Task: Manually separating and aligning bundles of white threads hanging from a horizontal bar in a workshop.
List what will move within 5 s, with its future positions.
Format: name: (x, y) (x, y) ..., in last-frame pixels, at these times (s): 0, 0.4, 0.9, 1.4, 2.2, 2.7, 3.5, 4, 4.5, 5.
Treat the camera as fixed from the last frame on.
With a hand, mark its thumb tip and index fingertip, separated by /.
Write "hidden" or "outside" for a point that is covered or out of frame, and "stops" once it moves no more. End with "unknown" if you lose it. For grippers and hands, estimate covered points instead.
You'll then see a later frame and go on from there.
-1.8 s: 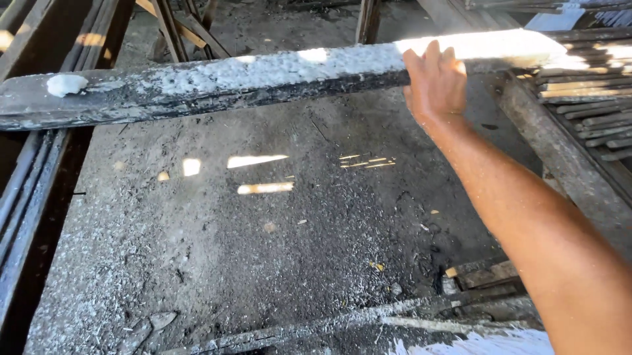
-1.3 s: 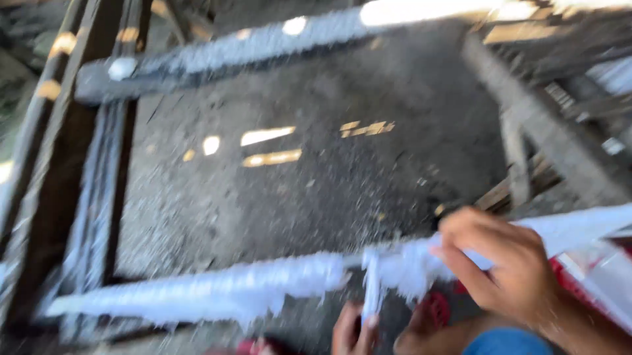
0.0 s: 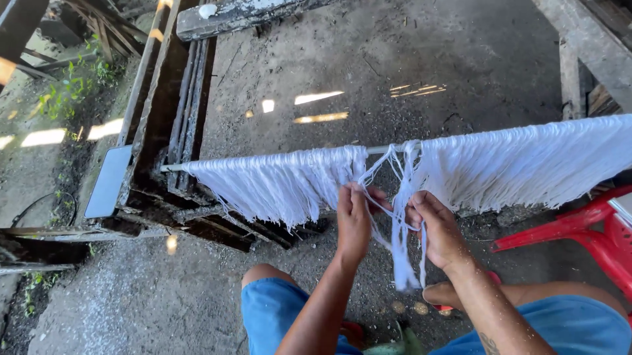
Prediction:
bundle of white threads: (400, 202) (399, 205) (401, 204) (397, 192) (394, 173) (388, 186) (387, 189) (386, 191) (392, 185) (385, 200)
left hand: (356, 187)/(371, 193) (397, 216)/(400, 226) (396, 199)/(399, 206) (394, 198)/(390, 208) (396, 173)/(394, 179) (374, 156)/(382, 159) (390, 187)/(386, 197) (377, 193)/(386, 205) (389, 174)/(392, 183) (384, 226)/(397, 239)
right hand: (415, 198)/(413, 205) (412, 200)/(404, 210) (403, 214)/(406, 214) (410, 195)/(409, 199) (402, 166)/(404, 167) (421, 170)/(425, 172) (403, 189)/(397, 198) (396, 197)/(392, 197) (402, 187)/(400, 194) (387, 202)/(397, 221)

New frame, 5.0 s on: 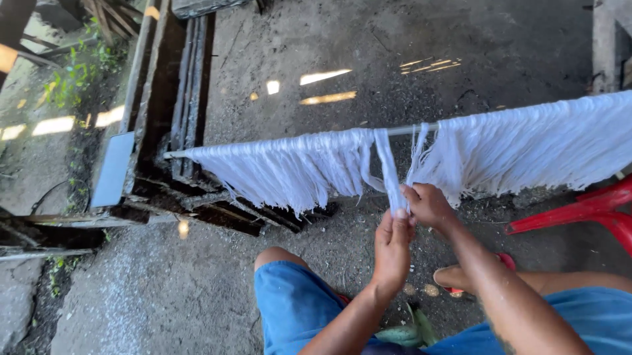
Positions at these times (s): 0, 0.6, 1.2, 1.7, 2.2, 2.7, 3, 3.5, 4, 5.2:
bundle of white threads: (396, 182) (402, 191) (392, 181) (400, 196) (408, 184) (406, 180) (401, 177) (409, 184) (389, 202) (398, 192)
left hand: (395, 211)/(408, 223) (414, 213)/(409, 213) (370, 209)/(370, 208) (410, 233)/(410, 232) (419, 189)/(419, 195) (406, 188)/(407, 195) (397, 187)/(399, 194) (425, 194)/(424, 191) (397, 227)/(407, 238) (398, 211)/(398, 212)
right hand: (397, 184)/(407, 204) (407, 233)/(410, 251) (472, 216)/(464, 229) (409, 210)/(408, 211) (420, 214)/(421, 217) (419, 188)/(414, 191) (416, 170)/(411, 175) (421, 206)/(418, 210) (430, 210)/(422, 224) (446, 226)/(442, 242)

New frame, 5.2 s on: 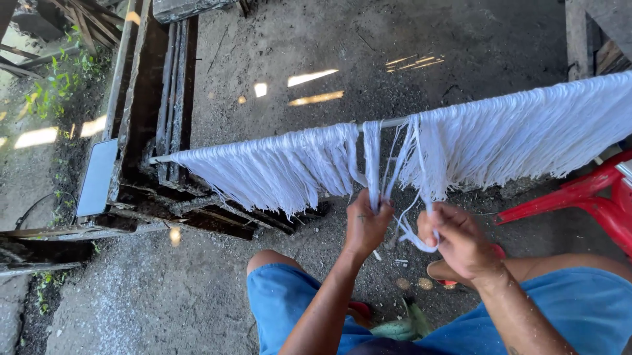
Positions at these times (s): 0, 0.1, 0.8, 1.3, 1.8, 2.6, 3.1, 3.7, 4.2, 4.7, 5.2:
bundle of white threads: (387, 185) (391, 185) (384, 198) (392, 194) (390, 191) (388, 183) (391, 187) (384, 192) (381, 188) (371, 188) (383, 175)
left hand: (388, 205)/(388, 205) (401, 206)/(404, 204) (398, 210)/(411, 215) (408, 219)/(406, 224) (400, 225)/(402, 233) (397, 217)/(394, 218) (401, 228)/(397, 231) (368, 217)/(371, 218) (393, 237)/(388, 246) (334, 208)/(341, 207) (351, 224)/(357, 228)
right hand: (435, 217)/(432, 232) (417, 222)/(415, 230) (422, 197)/(430, 203) (414, 241)/(419, 233) (411, 216)/(402, 206) (405, 201)/(404, 207) (396, 218)/(398, 210) (411, 216)/(410, 204) (375, 200)/(370, 204) (398, 199)/(399, 205) (411, 188)/(412, 195)

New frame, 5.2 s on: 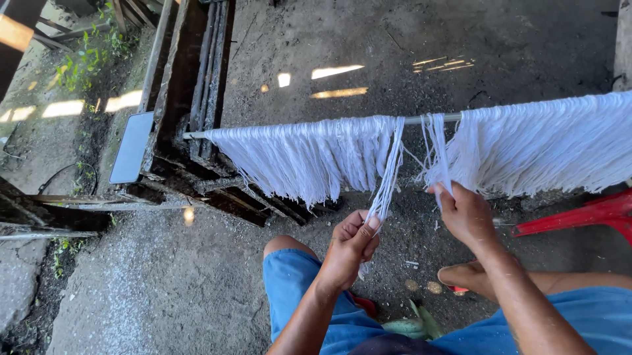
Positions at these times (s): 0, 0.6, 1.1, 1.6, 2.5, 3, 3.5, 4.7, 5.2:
bundle of white threads: (413, 173) (408, 183) (409, 187) (407, 187) (421, 187) (417, 184) (414, 187) (489, 178) hidden
left hand: (377, 218)/(383, 223) (374, 220)/(381, 228) (389, 220)/(394, 225) (370, 206)/(376, 210) (373, 218)/(386, 226) (389, 239)/(399, 247) (392, 238)/(394, 244) (404, 254)/(400, 262) (386, 122)/(385, 109)
right hand: (439, 189)/(438, 196) (406, 196)/(405, 213) (392, 210)/(387, 211) (418, 206)/(411, 207) (417, 212)/(411, 210) (434, 199)/(433, 192) (389, 219)/(392, 225) (480, 220)/(473, 226) (399, 132)/(397, 123)

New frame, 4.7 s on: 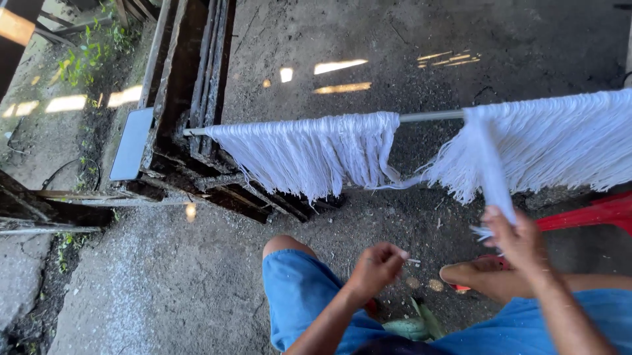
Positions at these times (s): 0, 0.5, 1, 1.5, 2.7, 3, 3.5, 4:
bundle of white threads: (388, 153) (388, 143) (420, 145) (421, 142) (415, 167) (420, 155) (422, 176) (414, 176)
left hand: (405, 251)/(402, 260) (389, 118)/(389, 105) (385, 122)/(384, 111) (384, 139)/(382, 116) (411, 176)/(414, 186) (406, 173)/(416, 188) (409, 190)/(419, 217) (393, 195)/(410, 217)
right hand: (483, 218)/(476, 224) (402, 129)/(400, 119) (458, 119)/(466, 118) (419, 129)/(424, 131) (419, 149)/(423, 174) (410, 156)/(410, 172) (435, 135)/(435, 151) (434, 126)/(438, 141)

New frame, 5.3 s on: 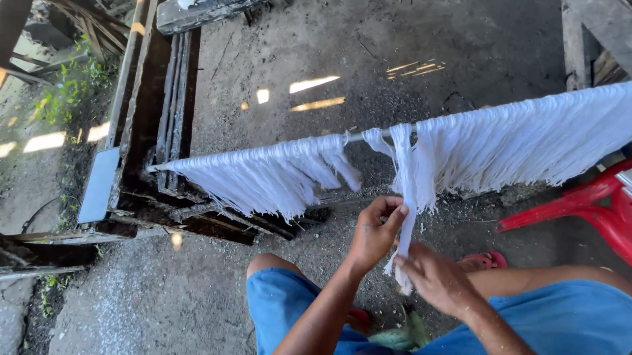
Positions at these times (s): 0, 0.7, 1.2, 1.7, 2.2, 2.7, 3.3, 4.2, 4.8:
bundle of white threads: (404, 192) (394, 198) (394, 189) (392, 192) (391, 191) (390, 196) (389, 189) (398, 181) (400, 207)
left hand: (405, 209)/(407, 209) (369, 197)/(373, 202) (364, 186)/(367, 194) (412, 206)/(404, 206) (376, 205)/(386, 205) (396, 226)/(398, 234) (374, 220)/(374, 231) (364, 220)/(365, 228) (324, 232)/(345, 226)
right hand: (401, 256)/(398, 248) (421, 204)/(420, 203) (447, 200)/(448, 203) (403, 207)/(402, 204) (417, 203)/(410, 208) (411, 177)/(415, 186) (415, 208)/(410, 216) (441, 210)/(432, 212) (394, 243)/(393, 259)

